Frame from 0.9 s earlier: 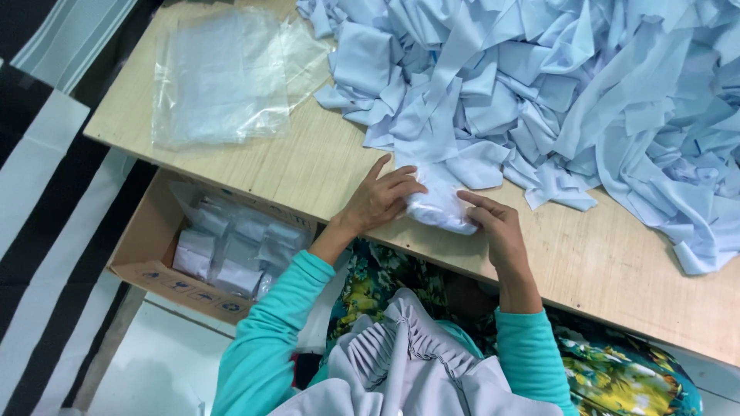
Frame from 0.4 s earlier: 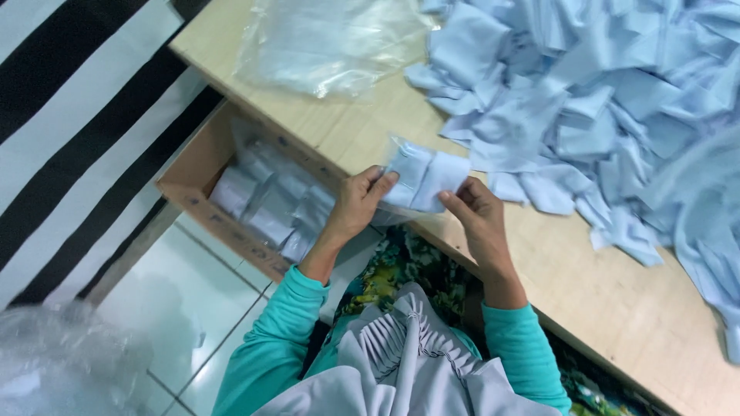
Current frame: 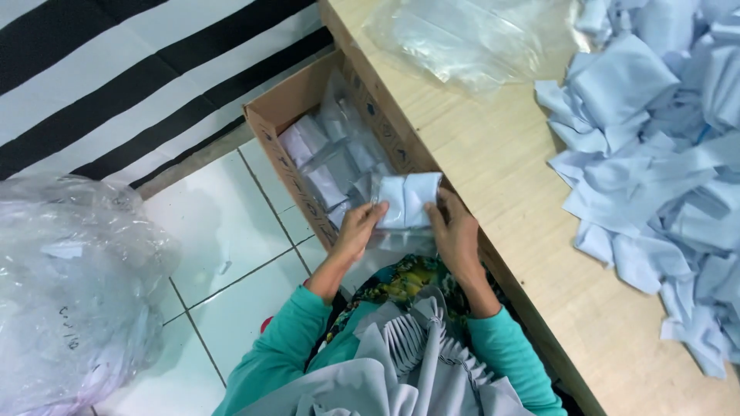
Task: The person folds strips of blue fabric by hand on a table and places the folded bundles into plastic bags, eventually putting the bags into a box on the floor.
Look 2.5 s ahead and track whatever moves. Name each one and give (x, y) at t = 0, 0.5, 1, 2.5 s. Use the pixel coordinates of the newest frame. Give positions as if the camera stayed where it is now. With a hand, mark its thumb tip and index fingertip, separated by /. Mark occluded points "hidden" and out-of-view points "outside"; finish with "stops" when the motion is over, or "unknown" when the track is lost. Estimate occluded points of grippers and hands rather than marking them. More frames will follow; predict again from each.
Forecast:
clear plastic bag of folded blue fabric: (406, 202) (368, 175) (379, 188) (394, 194)
left hand: (390, 204)/(392, 214) (364, 183)/(349, 182) (376, 208)/(354, 190) (391, 195)/(391, 184)
right hand: (426, 202)/(436, 188) (396, 187)/(393, 163) (401, 192)/(393, 187) (441, 233)/(427, 217)

